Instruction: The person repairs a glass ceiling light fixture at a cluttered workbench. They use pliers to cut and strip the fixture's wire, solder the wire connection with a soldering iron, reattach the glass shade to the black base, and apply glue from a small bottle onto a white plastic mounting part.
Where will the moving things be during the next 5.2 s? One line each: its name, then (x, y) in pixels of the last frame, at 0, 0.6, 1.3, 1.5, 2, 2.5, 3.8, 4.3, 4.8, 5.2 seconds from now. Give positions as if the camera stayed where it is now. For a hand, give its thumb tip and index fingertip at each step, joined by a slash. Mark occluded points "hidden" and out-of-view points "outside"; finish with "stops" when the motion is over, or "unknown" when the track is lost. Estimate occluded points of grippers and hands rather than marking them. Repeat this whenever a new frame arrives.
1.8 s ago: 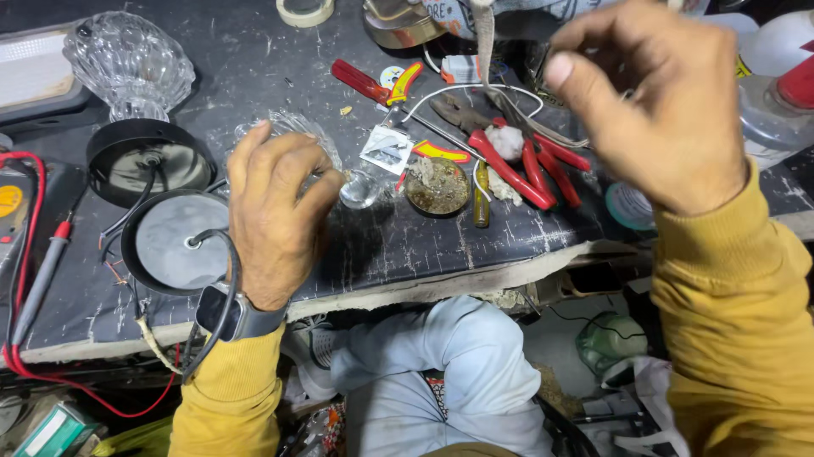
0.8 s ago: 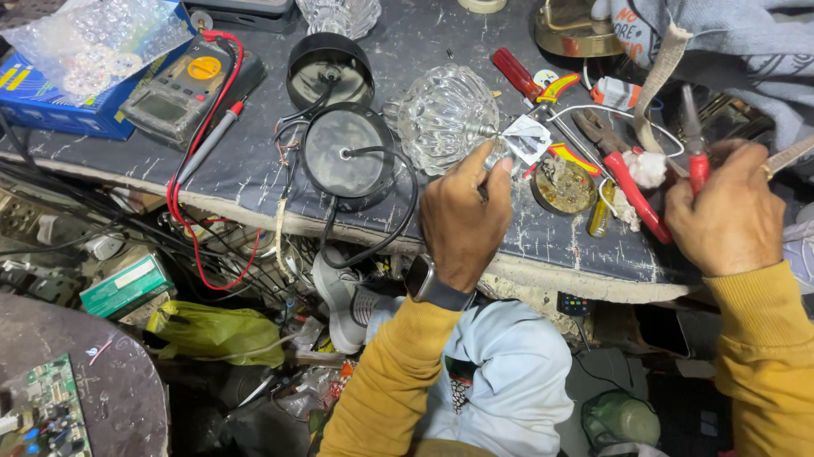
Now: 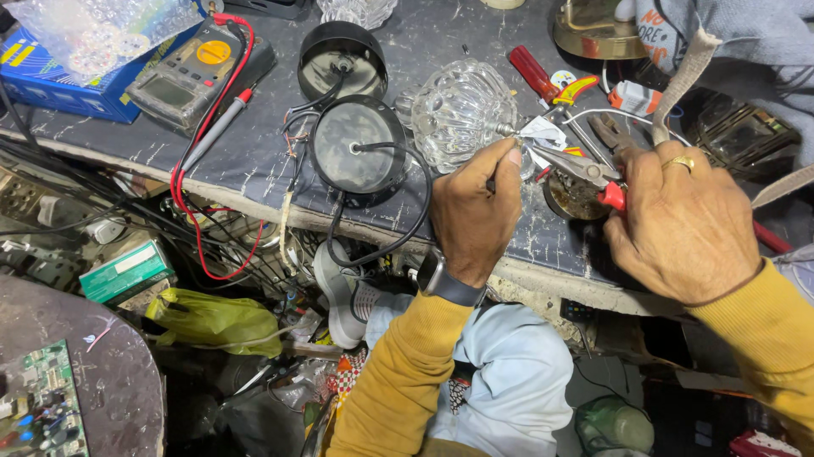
red-handled needle-nose pliers: (608, 189) (629, 161) (654, 110) (602, 83) (594, 101) (620, 139) (620, 161) stops
small crystal pendant ball: (523, 163) (522, 161) (539, 145) (536, 139) (525, 143) (524, 152) (523, 158) (521, 158) stops
left hand: (512, 152)/(510, 136) (537, 162)/(518, 137) (558, 157)/(522, 124) (545, 150)/(519, 117) (537, 148)/(517, 126) (541, 154)/(522, 134) (540, 159)/(529, 142) (544, 156)/(530, 140) (530, 150)/(523, 137) (530, 155)/(523, 145)
right hand: (608, 221)/(626, 156) (665, 144)/(674, 117) (611, 139)/(638, 99) (560, 129)/(579, 93) (563, 146)/(570, 104) (658, 127)/(660, 99) (631, 194)/(657, 135) unknown

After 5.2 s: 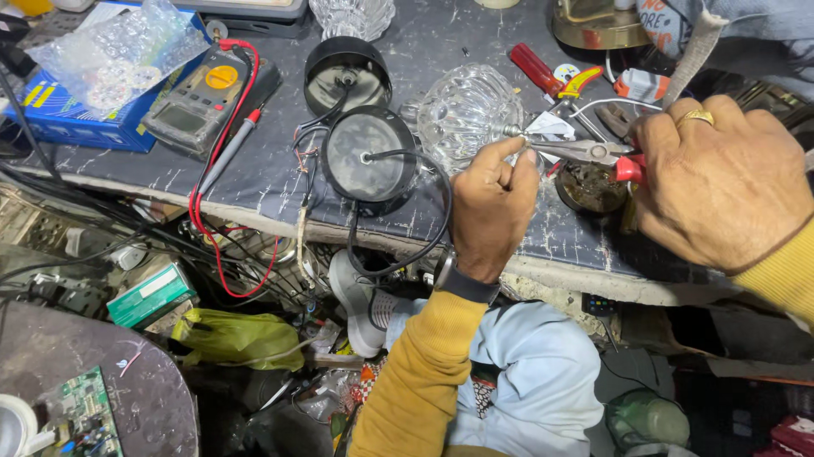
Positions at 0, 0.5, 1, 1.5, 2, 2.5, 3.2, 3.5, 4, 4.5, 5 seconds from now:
red-handled needle-nose pliers: (621, 160) (613, 169) (617, 163) (608, 155) (608, 153) (612, 163) (609, 178) (584, 195) (559, 218) (534, 225) (530, 223)
small crystal pendant ball: (518, 160) (523, 163) (528, 167) (529, 164) (535, 175) stops
left hand: (532, 155)/(525, 145) (531, 163)/(525, 147) (529, 161)/(525, 149) (510, 149)/(509, 136) (508, 145)/(518, 128) (519, 152)/(521, 131) (504, 160)/(511, 140) (497, 166)/(505, 147) (489, 163)/(495, 141) (475, 164)/(484, 146) (474, 164)/(485, 142)
right hand: (641, 193)/(658, 134) (636, 201)/(652, 147) (642, 193)/(663, 146) (637, 185)/(657, 137) (635, 185)/(653, 142) (622, 195)/(628, 163) (613, 230)/(613, 188) (588, 243)/(572, 225) (566, 253)/(539, 245) (539, 256)/(514, 247) (523, 249)/(504, 247)

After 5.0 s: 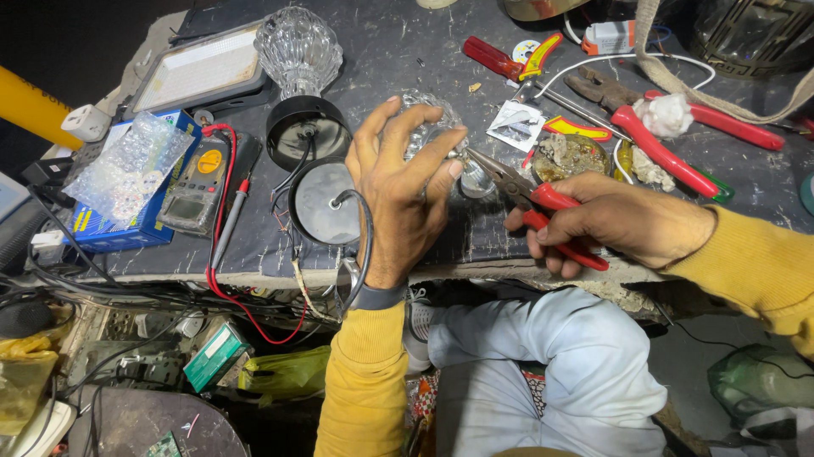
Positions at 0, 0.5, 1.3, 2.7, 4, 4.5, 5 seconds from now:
red-handled needle-nose pliers: (535, 203) (532, 203) (522, 215) (528, 218) (539, 214) (534, 216) (534, 219)
left hand: (455, 164)/(459, 140) (451, 177)/(455, 155) (449, 175)/(455, 157) (458, 176)/(461, 159) (463, 173)/(468, 156) (465, 173)/(469, 159) (464, 181)/(469, 159)
right hand: (533, 233)/(516, 233) (537, 232)/(515, 232) (521, 254)/(537, 251) (530, 253)/(522, 232) (534, 251)/(545, 234) (526, 249)/(534, 239) (523, 250)/(531, 239)

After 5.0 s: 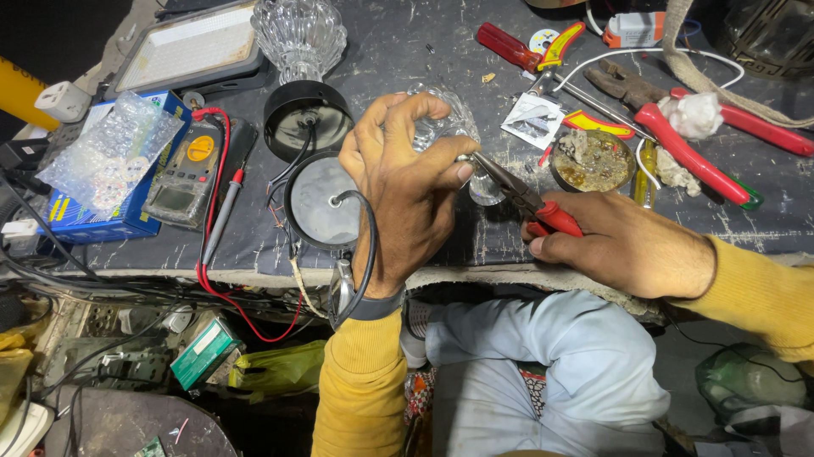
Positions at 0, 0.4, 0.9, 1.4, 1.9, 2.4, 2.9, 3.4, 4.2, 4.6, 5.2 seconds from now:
red-handled needle-nose pliers: (538, 213) (543, 216) (552, 212) (567, 197) (580, 182) (599, 150) (620, 127) (614, 124) (610, 178) (608, 160) (647, 183)
ribbed glass lamp shade: (435, 128) (438, 128) (441, 129) (444, 125) (448, 125) (459, 120) (474, 109) (474, 107) (464, 107) (453, 108) (449, 139)
left hand: (468, 172)/(475, 149) (470, 171)/(478, 150) (470, 173)/(480, 151) (478, 175)/(487, 146) (495, 166)/(493, 142) (501, 167)/(498, 137) (518, 151)/(516, 128) (523, 145)/(520, 117) (511, 150)/(510, 126) (492, 156)/(506, 86) (497, 162)/(498, 136)
right hand: (527, 246)/(534, 235) (535, 251)/(537, 236) (531, 240)/(559, 221) (550, 236)/(570, 228) (576, 210)/(596, 188) (639, 157)/(659, 123) (668, 111)/(677, 88) (663, 98)/(667, 66) (605, 208)/(602, 221) (586, 209)/(594, 189) (637, 236)/(633, 182)

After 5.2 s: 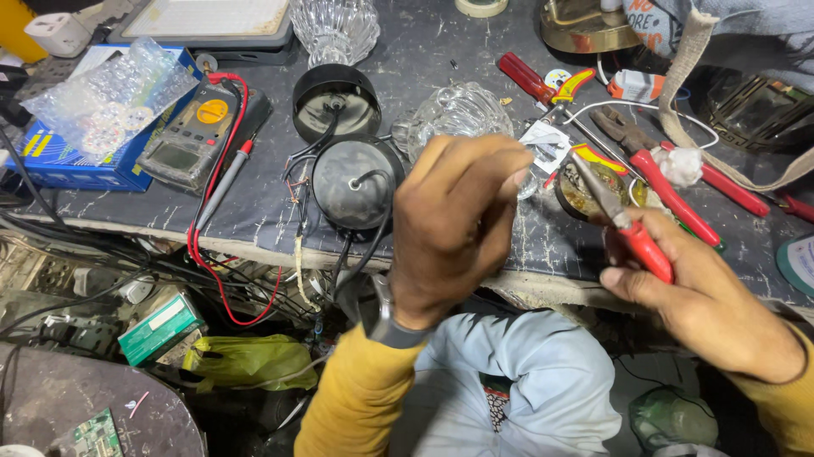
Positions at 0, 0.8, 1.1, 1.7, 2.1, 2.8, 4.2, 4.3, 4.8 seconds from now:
red-handled needle-nose pliers: (625, 226) (576, 230) (581, 218) (627, 230) (626, 242) (614, 222) (608, 202) stops
ribbed glass lamp shade: (459, 127) (459, 127) (459, 127) (465, 130) (459, 119) (469, 139) (467, 153) stops
small crystal pendant ball: (527, 183) (527, 183) (527, 183) (531, 170) hidden hidden (549, 123) stops
left hand: (513, 181)/(523, 157) (506, 145)/(513, 143) (504, 149)/(523, 142) (530, 169)/(536, 140) (543, 172)/(547, 173) (594, 120)/(552, 103) (598, 100)/(560, 113) stops
right hand: (610, 271)/(612, 223) (569, 261)/(596, 252) (564, 241)/(597, 249) (618, 259)/(601, 246) (613, 273)/(595, 249) (620, 262)/(629, 196) (629, 229)/(601, 228) stops

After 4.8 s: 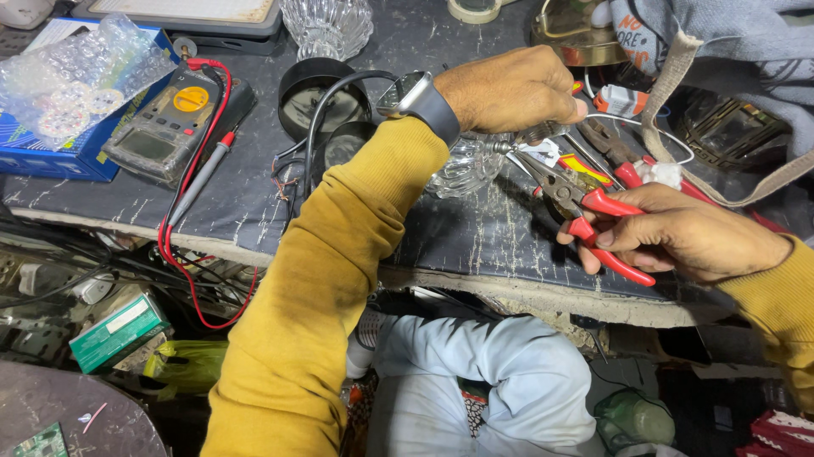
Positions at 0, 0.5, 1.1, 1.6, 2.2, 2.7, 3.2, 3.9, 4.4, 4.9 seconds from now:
red-handled needle-nose pliers: (585, 212) (582, 212) (587, 221) (567, 222) (565, 224) (570, 224) (569, 224) (573, 220) (583, 208) (585, 204)
left hand: (582, 112)/(541, 123) (586, 109)/(545, 128) (584, 108)/(550, 128) (566, 108)/(551, 123) (569, 106)/(550, 124) (570, 106)/(552, 124) (571, 106)/(553, 121) (575, 108)/(554, 131) (577, 117)/(548, 133) (580, 123)/(544, 136)
right hand: (605, 239)/(577, 236) (588, 242)/(588, 250) (589, 246)/(572, 249) (584, 265)/(559, 252) (579, 261)/(562, 252) (587, 263)/(566, 252) (578, 255)/(563, 251) (570, 244)/(586, 256) (582, 236)/(591, 207) (617, 222)/(634, 199)

